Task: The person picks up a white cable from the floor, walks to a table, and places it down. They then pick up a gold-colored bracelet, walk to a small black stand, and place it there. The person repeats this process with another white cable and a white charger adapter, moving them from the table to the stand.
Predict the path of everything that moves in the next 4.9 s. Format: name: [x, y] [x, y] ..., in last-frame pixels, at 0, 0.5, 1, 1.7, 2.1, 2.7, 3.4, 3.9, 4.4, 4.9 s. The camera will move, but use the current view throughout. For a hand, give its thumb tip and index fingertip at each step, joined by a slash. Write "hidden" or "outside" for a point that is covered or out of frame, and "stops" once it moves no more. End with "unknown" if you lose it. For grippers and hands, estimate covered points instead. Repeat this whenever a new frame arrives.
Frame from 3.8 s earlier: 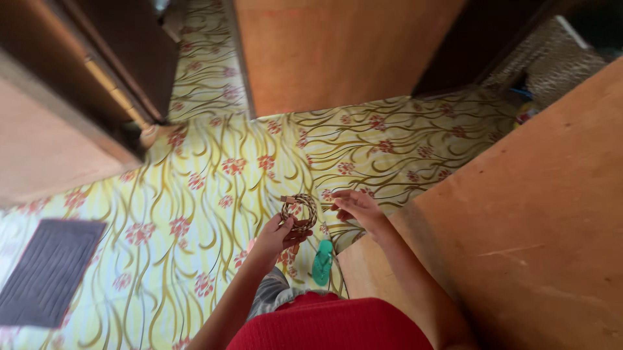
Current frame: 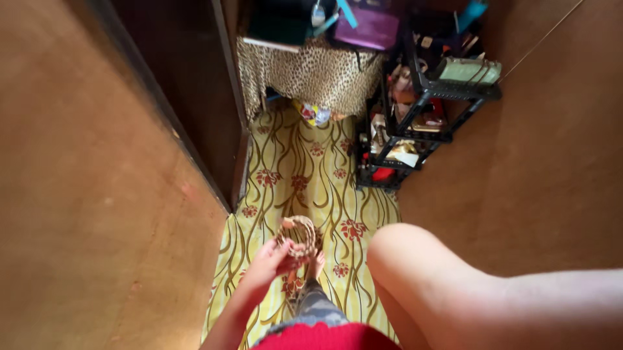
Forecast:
coiled gold braided cable: [297, 236] [329, 150] [336, 123] [312, 34] [318, 48] [362, 47] [425, 35] [444, 36] [452, 54] [445, 63]
left hand: [287, 242]/[293, 243] [322, 151]/[327, 151] [330, 123]/[333, 129] [306, 49]/[310, 59] [311, 43]/[315, 52] [355, 43]/[359, 50] [419, 33]/[422, 40] [438, 35]/[442, 43] [449, 54]/[454, 59] [445, 62]/[451, 65]

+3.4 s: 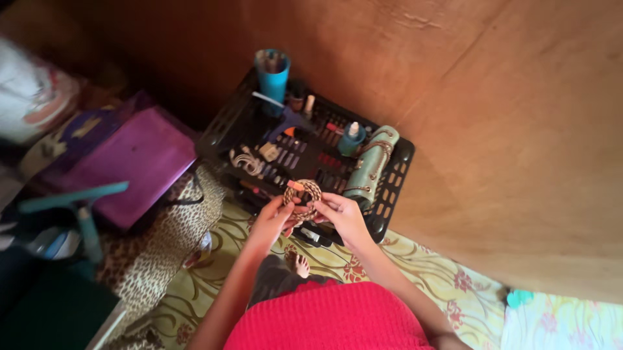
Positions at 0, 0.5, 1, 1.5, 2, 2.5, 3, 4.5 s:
coiled gold braided cable: [302, 199] [304, 163] [311, 147] [313, 157] [312, 156] [311, 159] [308, 155] hidden
left hand: [290, 203]/[298, 201] [293, 164]/[302, 161] [304, 146]/[310, 139] [308, 153]/[311, 143] [301, 159]/[308, 140] [300, 155]/[300, 145] [302, 147]/[301, 138] outside
right hand: [318, 202]/[312, 196] [317, 165]/[321, 154] [320, 149]/[326, 143] [321, 152]/[327, 149] [321, 155]/[327, 148] [319, 163]/[325, 153] [311, 161]/[326, 149] outside

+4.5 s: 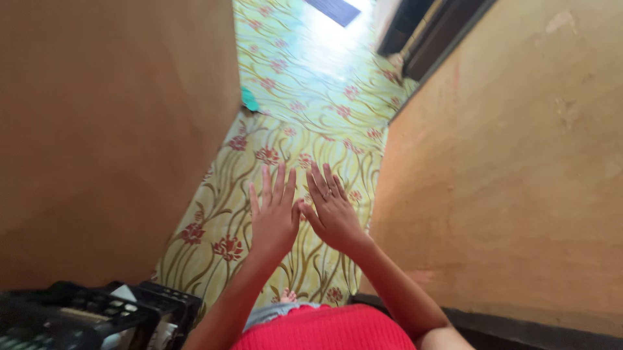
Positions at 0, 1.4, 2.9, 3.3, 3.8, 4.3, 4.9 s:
left hand: [300, 200]/[292, 170] [354, 51]/[365, 42] outside outside outside outside outside
right hand: [302, 205]/[310, 173] [343, 52]/[345, 53] outside outside outside outside outside

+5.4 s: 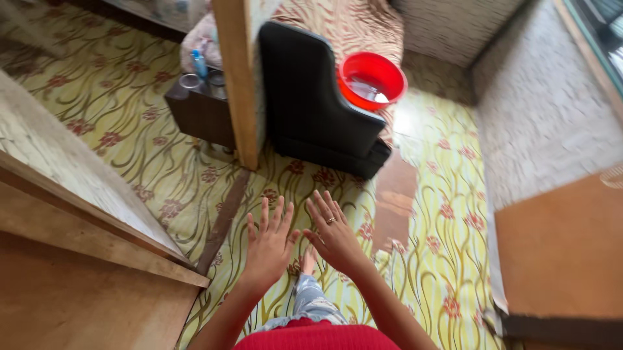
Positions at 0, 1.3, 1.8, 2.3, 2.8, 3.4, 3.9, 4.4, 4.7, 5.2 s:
left hand: [298, 232]/[289, 203] [181, 56]/[157, 45] [85, 16]/[60, 1] outside outside outside outside outside outside outside
right hand: [304, 232]/[310, 200] [186, 58]/[170, 32] [86, 10]/outside outside outside outside outside outside outside outside

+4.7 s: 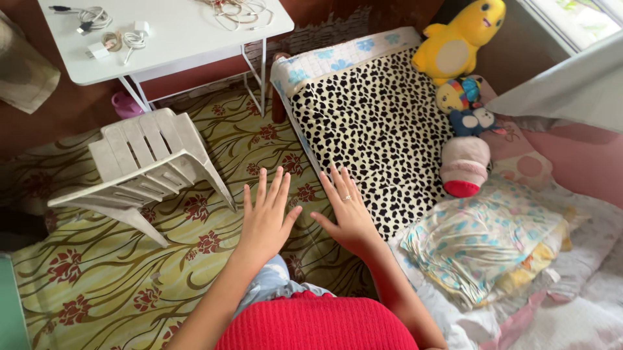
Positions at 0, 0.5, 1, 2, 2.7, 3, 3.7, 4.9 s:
coiled white cable with black plugs: [92, 18] [92, 18] [92, 18] [92, 18] [92, 18] [92, 18] [95, 17] outside
left hand: [300, 208]/[285, 174] [292, 118]/[278, 87] [249, 44]/[233, 17] outside outside outside [82, 11]/[68, 19] outside
right hand: [313, 214]/[324, 173] [298, 120]/[304, 83] [248, 37]/[251, 4] outside outside outside [94, 8]/outside outside

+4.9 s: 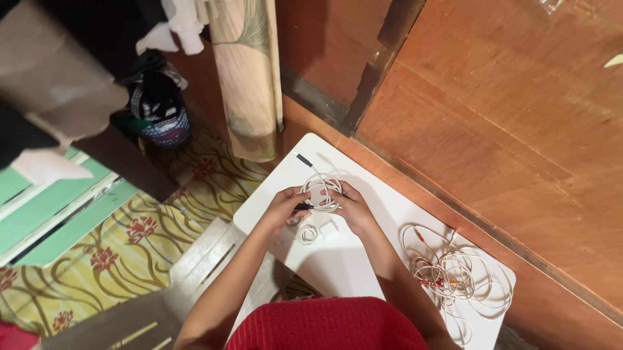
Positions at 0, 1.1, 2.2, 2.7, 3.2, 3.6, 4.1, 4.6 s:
coiled white cable with black plugs: [321, 192] outside outside outside outside outside hidden hidden
left hand: [306, 195]/[308, 193] outside outside outside outside outside unknown
right hand: [330, 191]/[326, 184] outside outside outside unknown

